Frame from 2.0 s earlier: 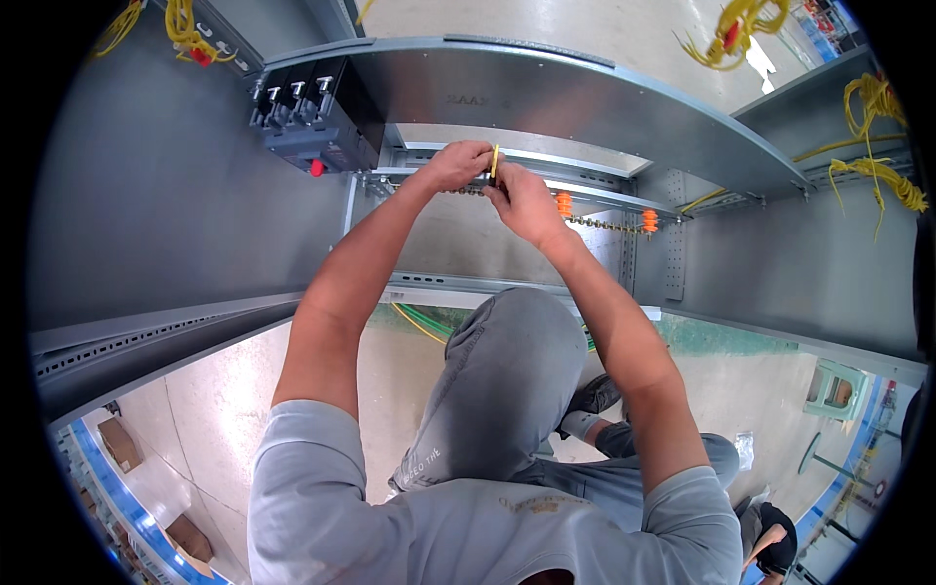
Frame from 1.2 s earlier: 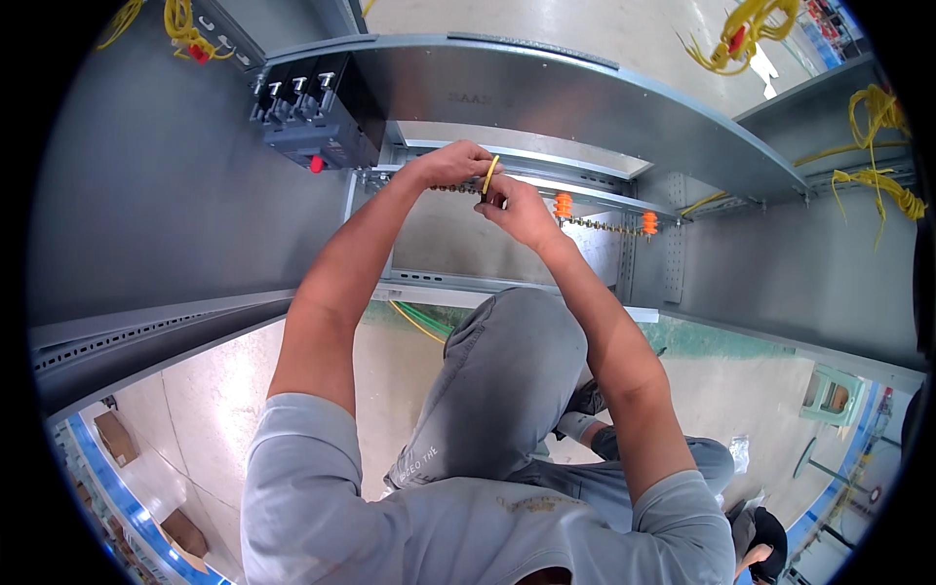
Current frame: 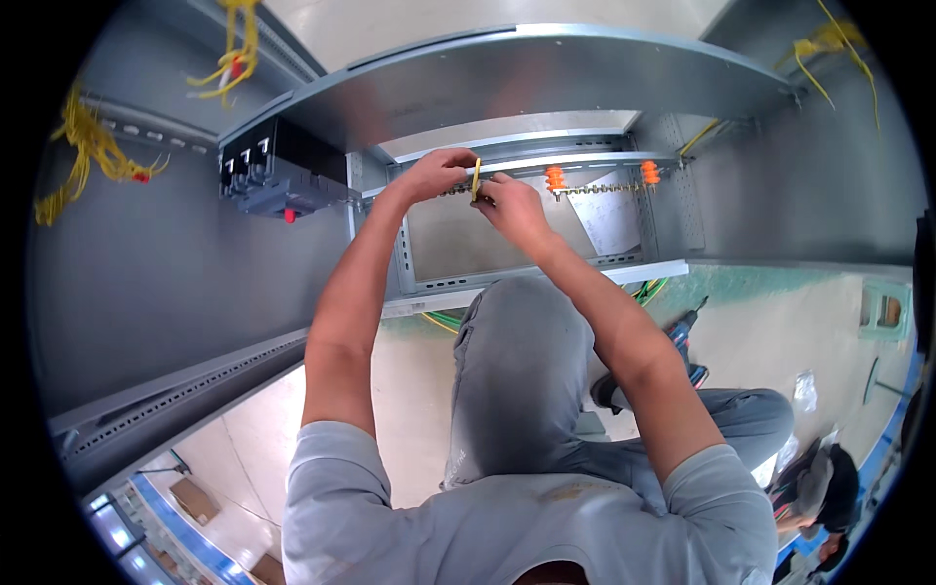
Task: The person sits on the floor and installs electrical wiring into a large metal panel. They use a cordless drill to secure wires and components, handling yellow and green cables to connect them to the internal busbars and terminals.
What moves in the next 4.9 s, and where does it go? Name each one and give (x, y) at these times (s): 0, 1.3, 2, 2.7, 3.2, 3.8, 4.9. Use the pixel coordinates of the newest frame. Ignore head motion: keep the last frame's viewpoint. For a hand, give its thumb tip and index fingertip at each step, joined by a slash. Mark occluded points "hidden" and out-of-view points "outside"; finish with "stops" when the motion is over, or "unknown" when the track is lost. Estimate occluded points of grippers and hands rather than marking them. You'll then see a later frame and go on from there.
yellow-green ground wire: (477, 175) (477, 153) (525, 133) (497, 145) (502, 142) (492, 138) (461, 156)
left hand: (476, 175)/(477, 167) (480, 156)/(480, 155) (491, 130)/(499, 126) (486, 121)/(493, 137) (488, 127)/(496, 141) (482, 129)/(488, 151) (475, 180)/(474, 161)
right hand: (480, 204)/(483, 197) (468, 179)/(469, 177) (528, 96)/(517, 112) (499, 121)/(492, 137) (500, 131)/(490, 141) (485, 158)/(486, 158) (643, 282)/(641, 284)

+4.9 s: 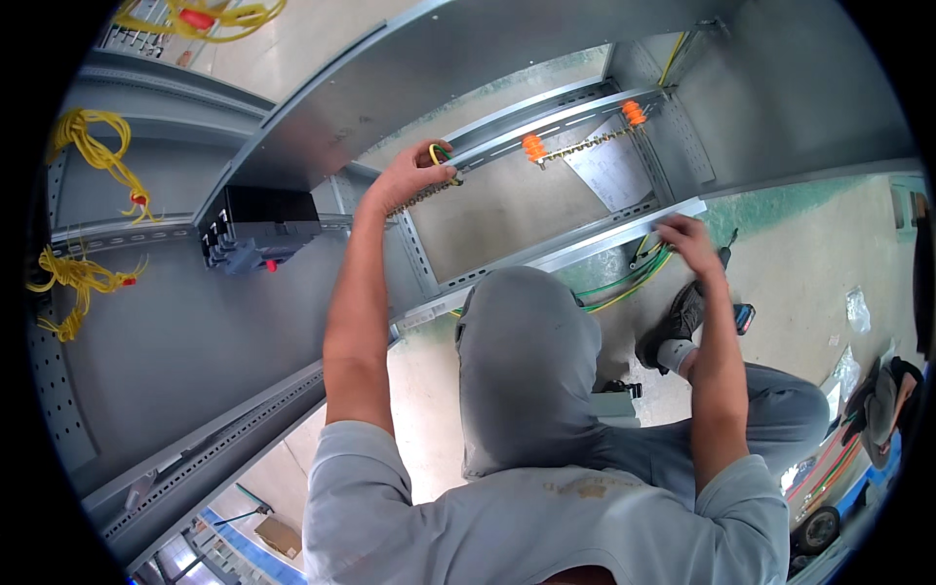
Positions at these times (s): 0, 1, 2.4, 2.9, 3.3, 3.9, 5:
blue and black cordless drill: (730, 281) (720, 318) (494, 369) (487, 362) (481, 369) (482, 359) (529, 369)
yellow-green ground wire: (434, 154) (452, 164) (477, 163) stops
left hand: (453, 172)/(451, 154) (479, 179)/(457, 148) (448, 186)/(457, 165) (448, 176)/(452, 161) (455, 179)/(456, 165) (444, 174)/(445, 167) (456, 193)/(463, 191)
right hand: (661, 229)/(660, 232) (711, 309)/(724, 290) (495, 268)/(492, 264) (488, 265)/(486, 259) (487, 267)/(484, 262) (488, 261)/(485, 260) (533, 282)/(527, 277)

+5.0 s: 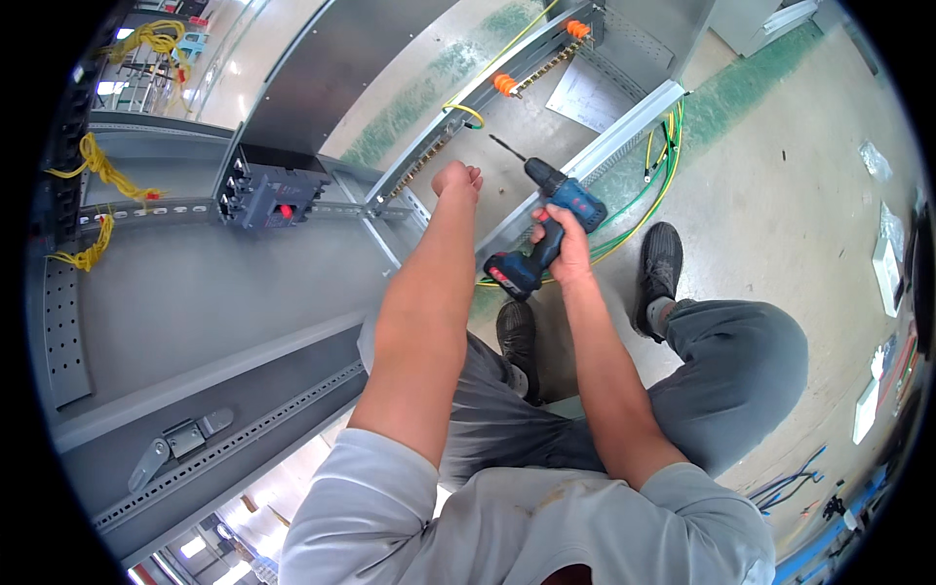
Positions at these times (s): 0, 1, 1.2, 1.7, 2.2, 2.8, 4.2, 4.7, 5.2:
blue and black cordless drill: (556, 214) (581, 216) (573, 219) (569, 237) (568, 237) (571, 225) (556, 226) (540, 230) (519, 226)
yellow-green ground wire: (464, 110) (464, 110) (464, 110) (464, 110) (464, 110) (464, 110) (445, 126) (423, 114) (421, 113)
small metal screw: hidden (498, 148) (482, 142) (464, 142) (472, 146) (498, 119) (492, 126) (465, 141) (445, 139)
left hand: (458, 167)/(464, 164) (508, 161)/(513, 160) (481, 144)/(488, 140) (458, 142)/(461, 133) (465, 146)/(469, 137) (486, 140)/(444, 124) (477, 146)/(435, 107) (448, 124)/(433, 118) (449, 125)/(440, 124)
right hand: (553, 207)/(546, 207) (577, 212)/(567, 208) (565, 216)/(558, 211) (560, 232)/(554, 228) (558, 232)/(554, 225) (574, 222)/(559, 205) (556, 218)/(547, 207) (536, 223)/(527, 218) (512, 217)/(507, 217)

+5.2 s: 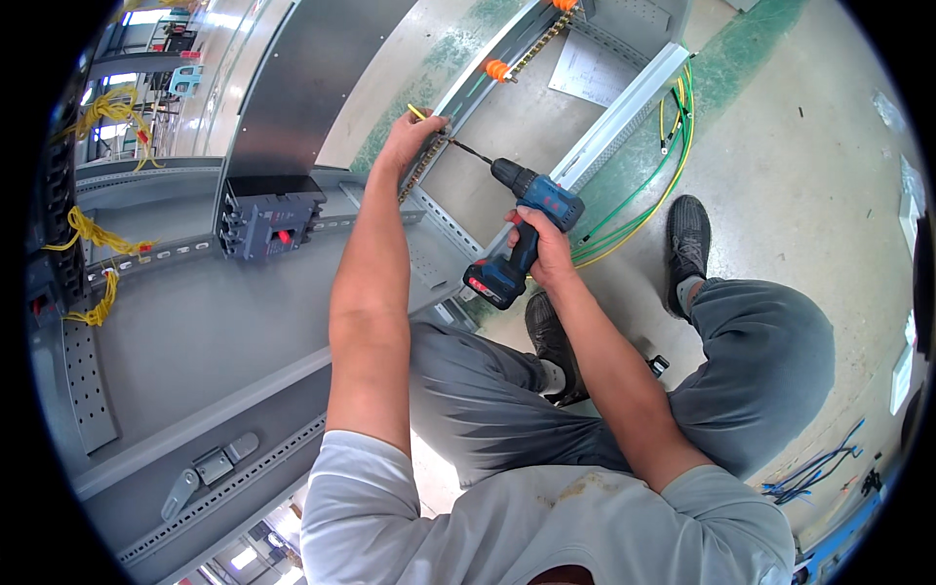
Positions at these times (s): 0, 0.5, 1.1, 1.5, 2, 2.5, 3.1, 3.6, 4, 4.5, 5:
blue and black cordless drill: (532, 216) (527, 211) (516, 220) (514, 223) (517, 219) (516, 218) (516, 217) (531, 214) (641, 196) (725, 231) (720, 215)
yellow-green ground wire: (417, 113) (419, 113) (423, 111) (419, 112) (421, 112) (421, 113) (427, 109) (422, 112) (426, 104) (435, 110) (444, 116)
left hand: (446, 120)/(439, 120) (448, 124)/(437, 119) (448, 122)/(438, 107) (446, 125)/(440, 106) (449, 124)/(442, 110) (447, 122)/(443, 118) (453, 121)/(449, 117) (451, 120)/(439, 112) (448, 100)/(440, 101) (419, 86)/(435, 99) (439, 88)/(444, 102)
right hand: (524, 208)/(520, 208) (518, 203)/(515, 204) (504, 211)/(502, 211) (499, 217)/(500, 208) (501, 217)/(503, 213) (499, 216)/(501, 200) (500, 214)/(502, 212) (521, 207)/(519, 204) (636, 189)/(634, 175) (727, 214)/(721, 217) (723, 204)/(725, 209)

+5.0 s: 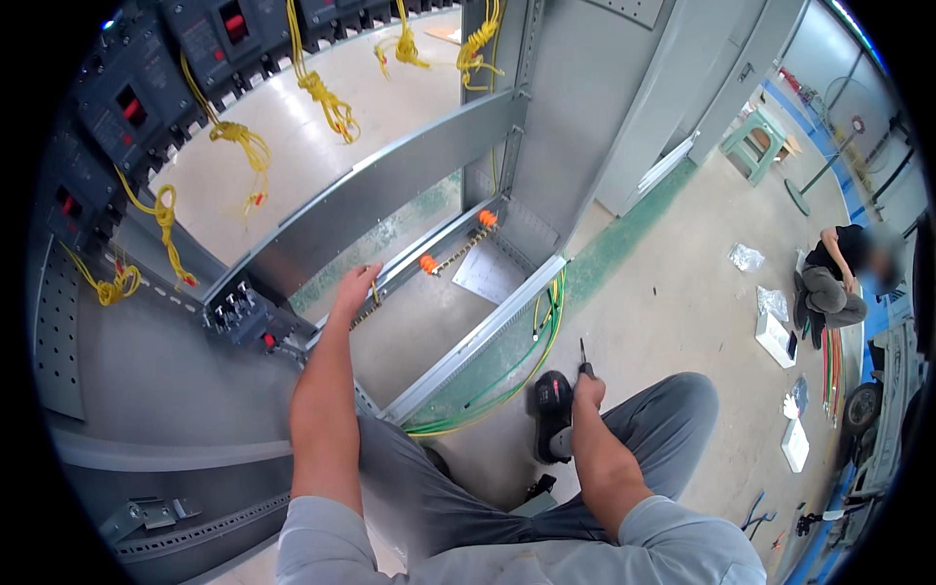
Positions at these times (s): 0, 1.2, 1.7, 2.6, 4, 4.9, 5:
blue and black cordless drill: (579, 382) (558, 367) stops
left hand: (378, 264)/(374, 275) (362, 274)/(369, 281) (363, 274)/(367, 284) (364, 269)/(367, 282) (381, 288)/(368, 295) stops
right hand: (582, 373)/(584, 377) (498, 191)/(498, 193) (493, 190)/(495, 193) (491, 200)/(492, 202) (486, 199)/(488, 202) stops

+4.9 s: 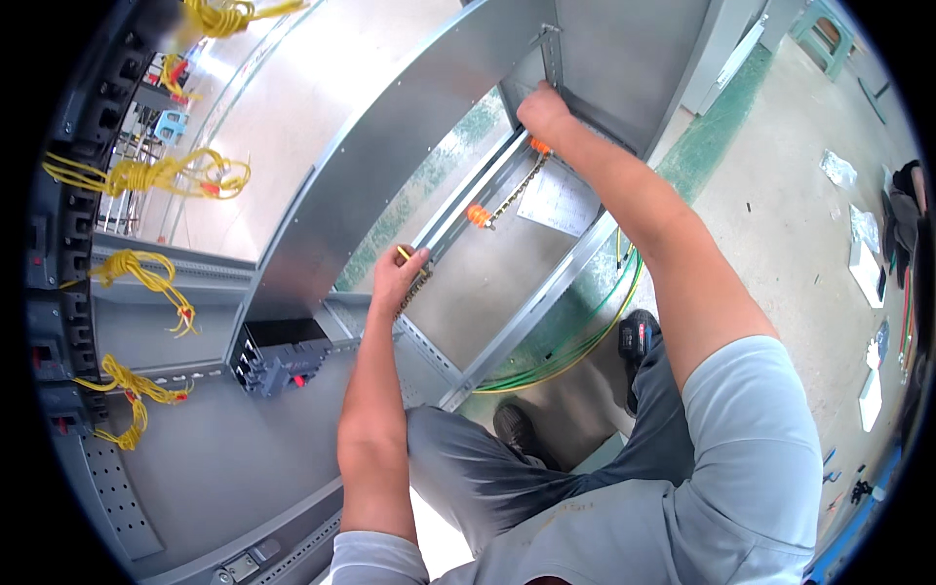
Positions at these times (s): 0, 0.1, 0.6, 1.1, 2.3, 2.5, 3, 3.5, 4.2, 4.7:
blue and black cordless drill: (632, 336) (632, 336) (632, 336) (632, 336) hidden hidden (641, 367) (654, 359) (653, 373) (653, 373)
bundle of green and yellow cables: (578, 344) (578, 344) (578, 344) (578, 344) (578, 344) (578, 344) (578, 344) (578, 344) (617, 326) (625, 347)
left hand: (425, 252)/(416, 260) (424, 252)/(417, 257) (414, 246)/(411, 247) (405, 246)/(401, 244) (411, 512)/(403, 496) (400, 515)/(393, 500) (426, 520)/(416, 504) (418, 503)/(410, 491) (413, 495)/(408, 486) (428, 512)/(421, 499)
right hand: (532, 119)/(535, 123) (533, 120)/(536, 124) (526, 126)/(527, 129) (514, 185)/(502, 176) (659, 387)/(660, 364) (655, 387)/(656, 364) (627, 381)/(623, 357) (651, 374)/(651, 357) (638, 253)/(646, 244) (642, 302)/(647, 303)

